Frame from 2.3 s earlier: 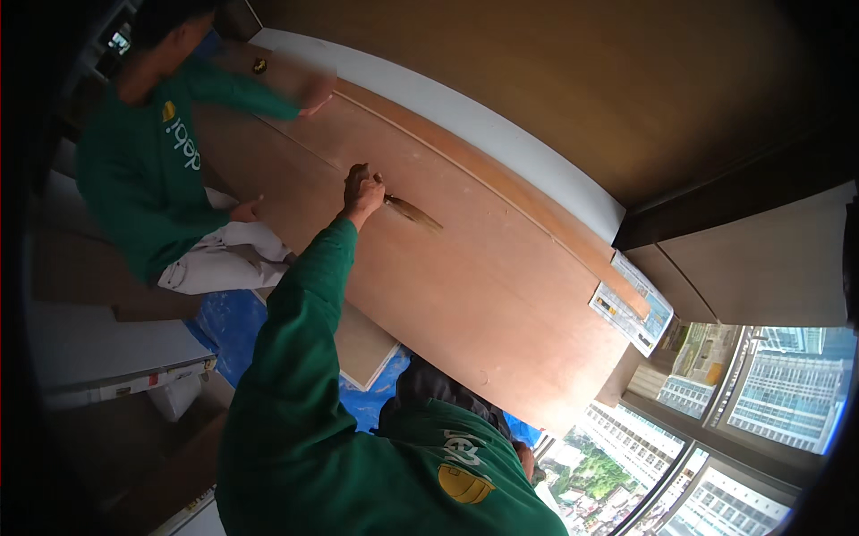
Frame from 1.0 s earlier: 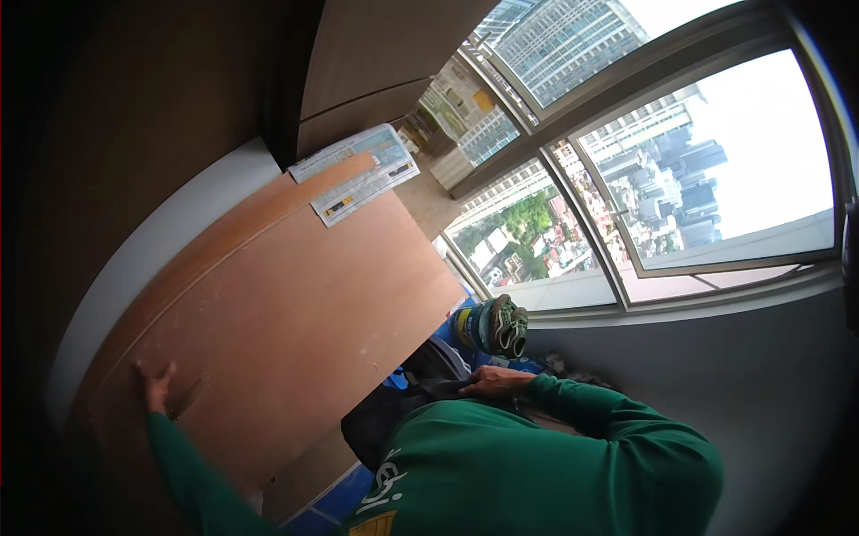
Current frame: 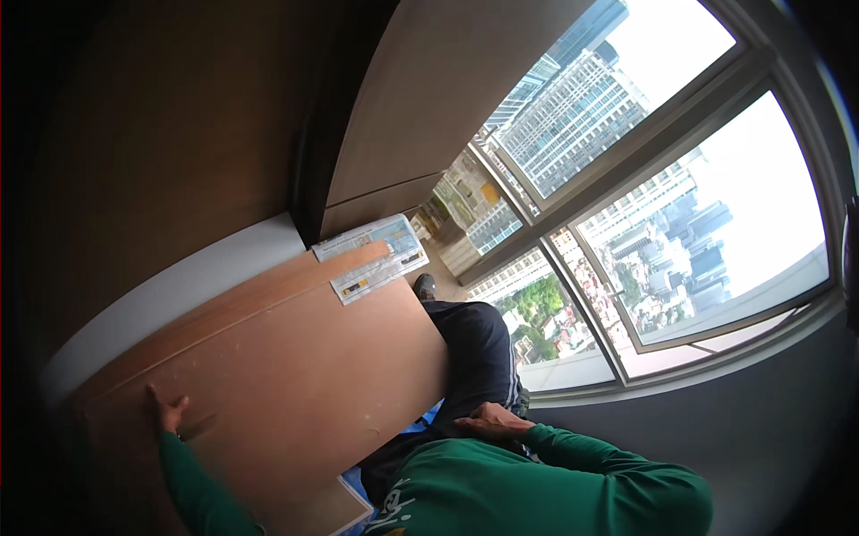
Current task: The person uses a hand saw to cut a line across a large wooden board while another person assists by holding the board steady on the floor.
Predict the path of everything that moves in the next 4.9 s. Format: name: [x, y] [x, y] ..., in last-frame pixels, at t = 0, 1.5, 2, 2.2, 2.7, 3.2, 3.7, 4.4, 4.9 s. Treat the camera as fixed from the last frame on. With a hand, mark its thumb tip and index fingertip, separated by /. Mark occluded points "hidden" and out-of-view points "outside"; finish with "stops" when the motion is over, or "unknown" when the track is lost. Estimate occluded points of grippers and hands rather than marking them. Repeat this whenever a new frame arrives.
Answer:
hand saw with wooden handle: [195, 429] [193, 429] [182, 432] [213, 412] [187, 428] [210, 414] [198, 427] [197, 427] [207, 418]
left hand: [185, 397]/[149, 378] [134, 380]/[108, 390] [134, 372]/[110, 382] [134, 378]/[110, 389] [137, 375]/[111, 384] [136, 371]/[111, 382] [135, 379]/[110, 387] stops
right hand: [456, 423]/[472, 429] [215, 426]/[207, 421] [205, 426]/[196, 424] [244, 410]/[230, 403] [214, 426]/[205, 419] [237, 407]/[225, 399] [221, 426]/[208, 417] [211, 425]/[211, 417] [233, 414]/[221, 403]

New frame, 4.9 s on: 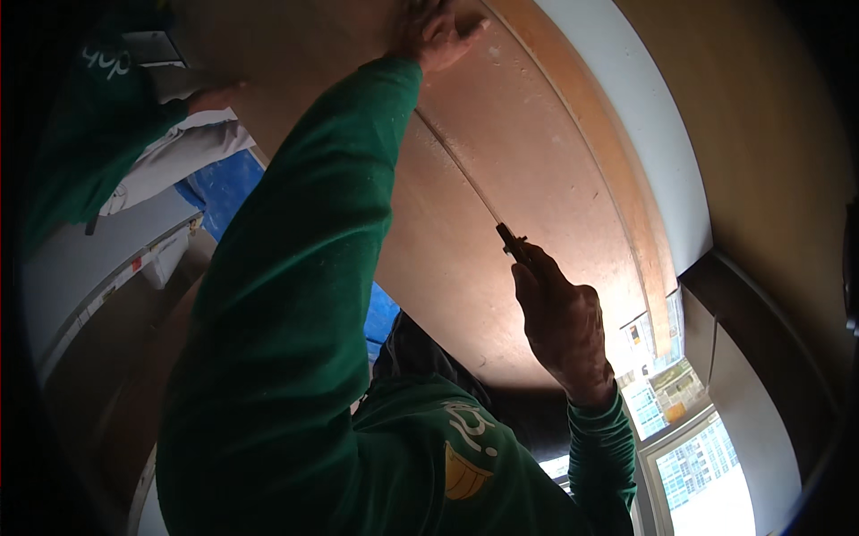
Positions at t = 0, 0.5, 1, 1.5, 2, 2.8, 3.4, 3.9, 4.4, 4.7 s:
hand saw with wooden handle: [505, 233] [458, 160] [475, 184] [475, 184] [475, 184] [475, 184] [475, 184] [475, 184] [454, 171] [496, 227]
large plywood board: [429, 154] [429, 154] [429, 154] [429, 154] [471, 191] [494, 240] [444, 186] [429, 184] stops
left hand: [483, 18]/outside [491, 14]/outside [441, 20]/outside [428, 7]/outside [282, 254]/[288, 245] [475, 264]/[471, 258] [414, 344]/[409, 337] [479, 37]/outside [511, 37]/outside [515, 35]/outside
right hand: [522, 285]/[532, 255] [475, 211]/[479, 190] [629, 373]/[617, 372] [623, 357]/[641, 362] [585, 225]/[593, 201] [587, 226]/[602, 193] [584, 234]/[594, 204] [569, 223]/[580, 194] [480, 226]/[485, 192] [519, 280]/[524, 251]

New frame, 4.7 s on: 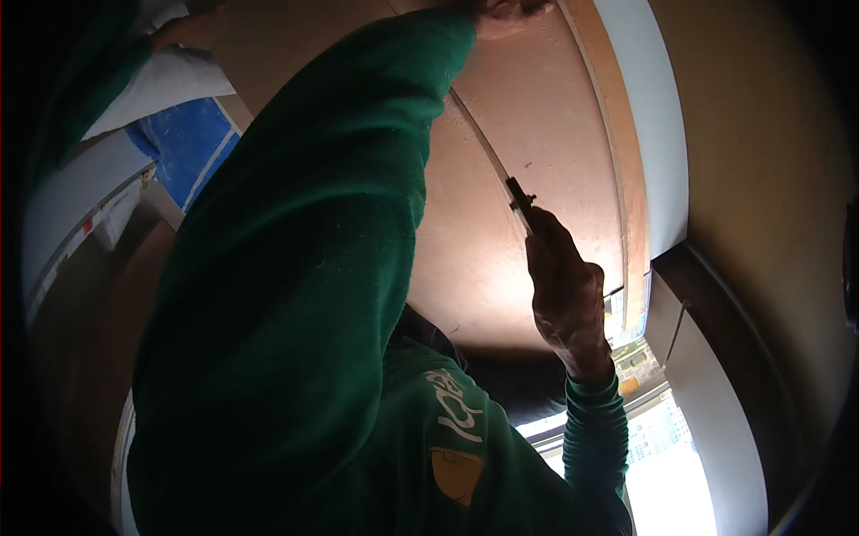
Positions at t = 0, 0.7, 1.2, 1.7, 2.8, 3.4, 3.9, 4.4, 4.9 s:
hand saw with wooden handle: [515, 190] [541, 249] [472, 103] [499, 167] [567, 344] [561, 316] [487, 145] [479, 119] [562, 296]
right hand: [528, 248]/[535, 219] [541, 300]/[548, 272] [479, 160]/[485, 143] [509, 214]/[518, 193] [571, 387]/[573, 360] [564, 354]/[571, 326] [500, 203]/[513, 192] [491, 175]/[498, 156] [562, 333]/[568, 304]

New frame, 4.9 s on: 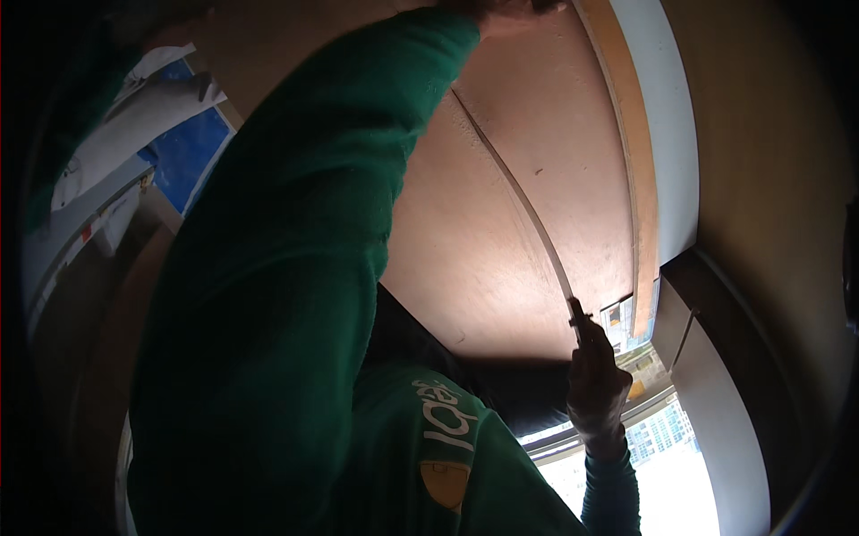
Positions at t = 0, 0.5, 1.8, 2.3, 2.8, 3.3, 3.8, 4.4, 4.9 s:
hand saw with wooden handle: [574, 308] [575, 342] [489, 131] [613, 250] [594, 358] [520, 200] [491, 139] [497, 159] [579, 342]
right hand: [574, 345]/[580, 315] [576, 380]/[587, 353] [500, 188]/[502, 171] [584, 313]/[586, 283] [598, 399]/[603, 370] [530, 247]/[533, 224] [494, 178]/[495, 154] [508, 212]/[514, 198] [582, 374]/[585, 347]

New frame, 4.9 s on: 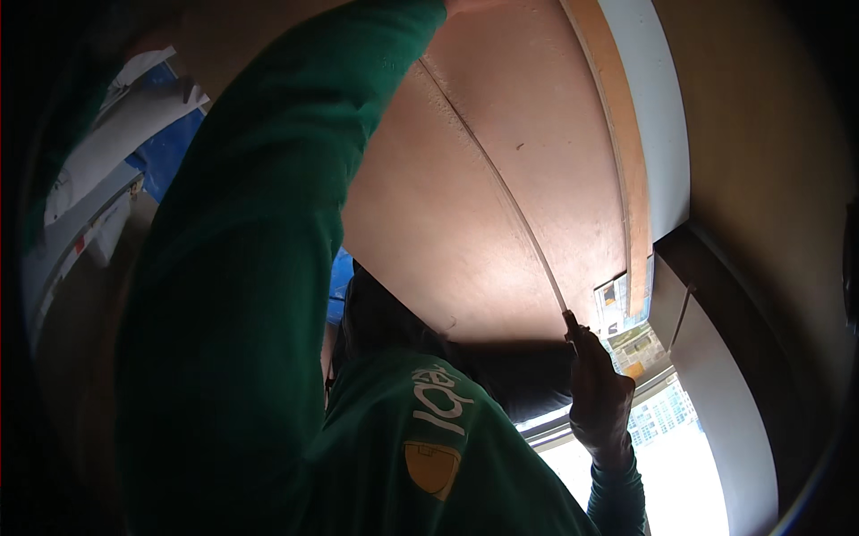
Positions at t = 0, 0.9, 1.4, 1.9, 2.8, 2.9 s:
hand saw with wooden handle: [570, 322] [479, 129] [556, 291] [577, 348] [470, 121] [469, 122]
right hand: [574, 356]/[577, 327] [497, 194]/[496, 175] [555, 314]/[557, 285] [582, 377]/[582, 351] [484, 181]/[488, 165] [482, 185]/[486, 168]

